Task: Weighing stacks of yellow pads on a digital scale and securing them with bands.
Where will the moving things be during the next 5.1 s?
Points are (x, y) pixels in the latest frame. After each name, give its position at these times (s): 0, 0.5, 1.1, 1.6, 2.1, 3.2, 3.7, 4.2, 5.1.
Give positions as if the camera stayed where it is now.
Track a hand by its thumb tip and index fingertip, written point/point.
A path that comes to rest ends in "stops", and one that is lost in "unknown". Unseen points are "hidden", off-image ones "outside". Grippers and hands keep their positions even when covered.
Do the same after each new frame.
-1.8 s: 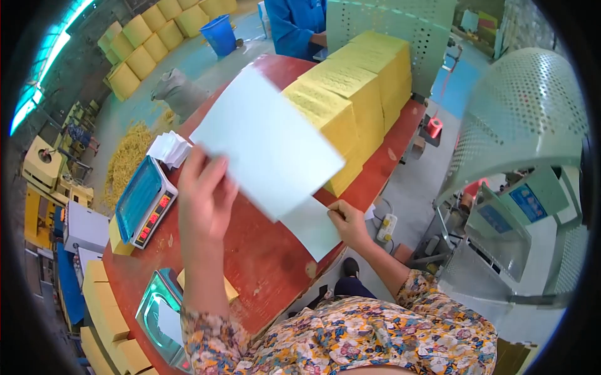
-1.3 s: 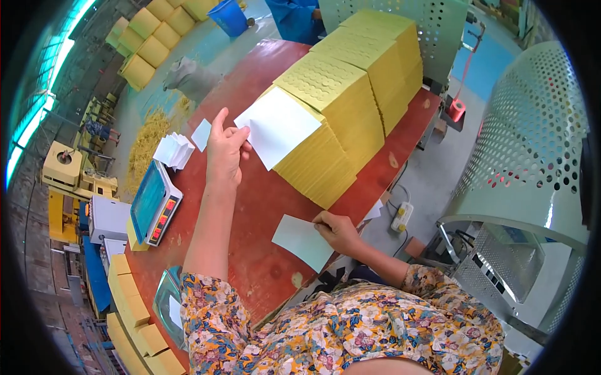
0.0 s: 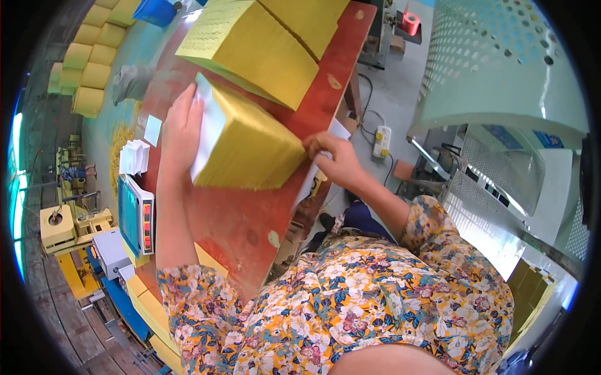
thick stack of yellow pads: (249, 141) (285, 168) (300, 157) (296, 173) (297, 169) (285, 176) (291, 171) stops
white paper sheet: (208, 131) (252, 171) hidden hidden hidden hidden hidden hidden hidden
white paper sheet: (312, 178) (349, 183) (381, 132) (350, 141) (353, 139) (335, 143) (358, 152) (352, 124) (352, 135)
left hand: (194, 101)/(191, 88) (242, 137)/(232, 98) (241, 175)/(243, 165) (217, 200)/(235, 181) (217, 195)/(237, 174) (206, 203)/(223, 182) (210, 201)/(228, 178) (215, 199)/(232, 177) (210, 198)/(228, 175)
right hand: (318, 157)/(315, 153) (339, 177)/(338, 182) (373, 132)/(368, 133) (363, 155)/(351, 144) (356, 152)/(345, 135) (346, 166)/(339, 159) (378, 186)/(353, 151) (376, 142)/(350, 120) (373, 152)/(362, 152)

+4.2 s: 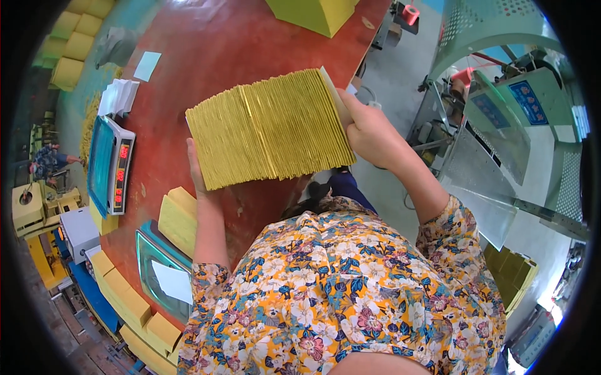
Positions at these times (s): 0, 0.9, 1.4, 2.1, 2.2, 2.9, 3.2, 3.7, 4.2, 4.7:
thick stack of yellow pads: (269, 129) (265, 128) (267, 119) (315, 117) (335, 112) (337, 103) (382, 97) (403, 112) (386, 105) (401, 123)
white paper sheet: hidden hidden hidden (231, 105) (249, 106) hidden hidden hidden hidden hidden
white paper sheet: (335, 97) (330, 109) (323, 75) (395, 108) (408, 107) hidden hidden hidden hidden hidden
left hand: (188, 142)/(210, 123) (183, 140)/(206, 120) (184, 123)/(209, 109) (243, 104)/(259, 95) (265, 104)/(273, 91) (284, 97)/(292, 87) (331, 70)/(343, 68) (353, 81)/(367, 84) (343, 76)/(360, 79) (347, 83)/(363, 86)
right hand: (355, 122)/(335, 93) (347, 131)/(336, 127) (343, 105)/(332, 107) (380, 122)/(375, 109) (398, 129)/(396, 116) (391, 127)/(393, 122) (422, 136)/(424, 133) (443, 161)/(449, 158) (400, 97)/(427, 72) (379, 88)/(399, 63)

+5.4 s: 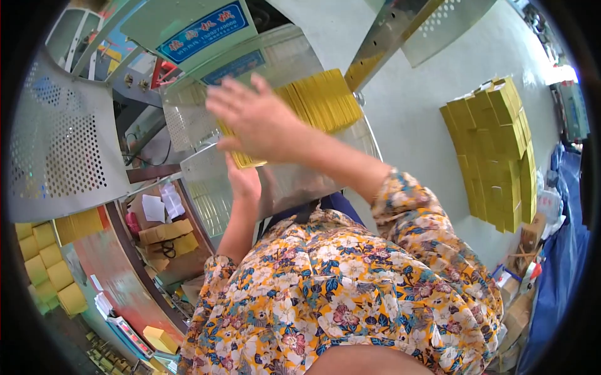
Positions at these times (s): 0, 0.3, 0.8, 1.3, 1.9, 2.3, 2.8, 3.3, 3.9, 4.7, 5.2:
thick stack of yellow pads: (293, 114) (270, 121) (267, 118) (285, 135) (288, 154) (278, 152) (265, 126) (283, 114) (288, 104) (270, 96) (268, 98)
left hand: (225, 149)/(234, 132) (217, 154)/(226, 137) (216, 156)/(220, 142) (215, 147)/(236, 144) (214, 161)/(238, 160) (213, 168)/(235, 154) (212, 142)/(229, 126) (233, 126)/(244, 113) (243, 124)/(245, 109) (235, 110)/(236, 96) (232, 113)/(238, 102)
right hand: (222, 141)/(214, 100) (261, 104)/(254, 69) (348, 112)/(343, 100) (334, 111)/(333, 103) (346, 131)/(337, 129) (334, 126)/(326, 116) (315, 106)/(308, 92) (331, 94)/(325, 83) (340, 86)/(330, 75) (308, 83)/(304, 73) (300, 89)/(300, 78)

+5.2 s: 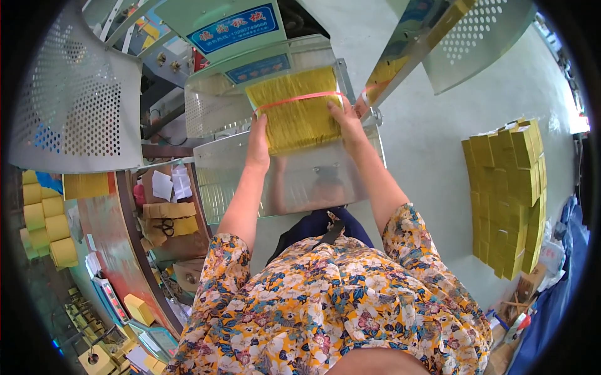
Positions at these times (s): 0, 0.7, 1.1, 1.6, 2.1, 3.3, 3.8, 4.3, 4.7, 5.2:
thick stack of yellow pads: (297, 110) (276, 145) (299, 146) (309, 150) (307, 118) (302, 130) (299, 159) (308, 167) (308, 171) (322, 150)
white paper sheet: hidden hidden hidden hidden hidden hidden (243, 138) (251, 161) (256, 165) (272, 140)
white paper sheet: (339, 97) (325, 139) hidden hidden hidden hidden (346, 148) (350, 145) (348, 148) (342, 121)
red plastic band: (299, 97) (276, 138) (301, 137) (309, 144) (313, 149) (312, 162) (299, 150) (306, 161) (309, 166) (323, 145)
left hand: (261, 117)/(268, 108) (229, 158)/(230, 151) (253, 156)/(253, 157) (258, 141)/(273, 141) (240, 134)/(256, 123) (252, 131)/(261, 123) (250, 148)/(265, 145) (260, 167)/(276, 164) (264, 170)/(277, 167) (282, 145)/(291, 144)
right hand: (328, 106)/(329, 95) (337, 140)/(334, 133) (348, 132)/(347, 130) (353, 125)/(345, 123) (365, 119)/(357, 111) (352, 113)/(340, 111) (343, 157)/(335, 163) (354, 156)/(346, 154) (356, 165)/(352, 162) (365, 145)/(360, 141)

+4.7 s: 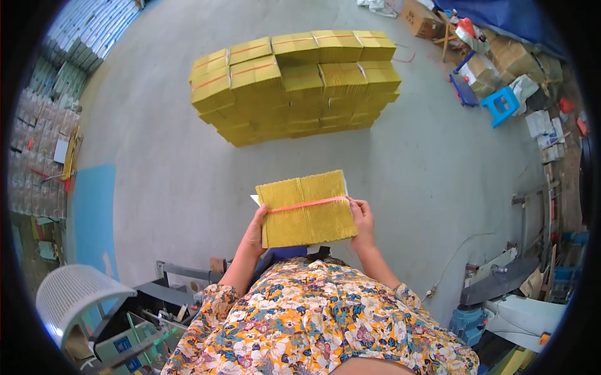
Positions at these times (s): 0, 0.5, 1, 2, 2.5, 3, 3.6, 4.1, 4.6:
thick stack of yellow pads: (306, 209) (321, 189) (304, 156) (538, 238) hidden hidden hidden hidden hidden
white paper sheet: (255, 200) (272, 176) (262, 158) hidden hidden hidden hidden hidden hidden
white paper sheet: (346, 187) (341, 161) (337, 137) hidden hidden hidden hidden hidden hidden
red plastic band: (307, 203) (322, 183) (304, 153) (540, 236) hidden hidden hidden hidden hidden
left hand: (263, 205)/(276, 204) (282, 182)/(290, 182) (285, 172)/(270, 170) (508, 301)/(503, 298) (495, 321)/(489, 318) outside/(377, 374) outside (149, 354)/(144, 354) (147, 356)/(145, 355)
right hand: (353, 204)/(349, 201) (363, 185)/(357, 180) (346, 152)/(340, 144) (515, 270)/(512, 270) (512, 286)/(509, 286) (408, 333)/(406, 330) (194, 369)/(195, 366) (136, 342)/(135, 338) (135, 342)/(135, 341)

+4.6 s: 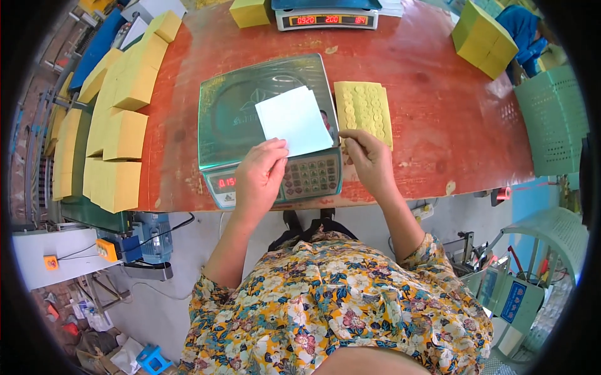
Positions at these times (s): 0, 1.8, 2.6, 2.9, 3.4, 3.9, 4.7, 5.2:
small bunch of white paper sheets: (293, 122) (438, 219) hidden hidden hidden hidden hidden hidden
left hand: (281, 158)/(283, 151) (478, 225)/(495, 213) (474, 234)/(491, 225) (457, 300)/(471, 294) (437, 356)/(448, 354) (441, 360)/(448, 356) outside outside/(376, 372)
right hand: (346, 144)/(340, 133) (470, 242)/(470, 240) (457, 244)/(455, 241) (395, 324)/(392, 323) (417, 351)/(419, 349) (430, 349)/(434, 346) outside (339, 364)/(336, 365)

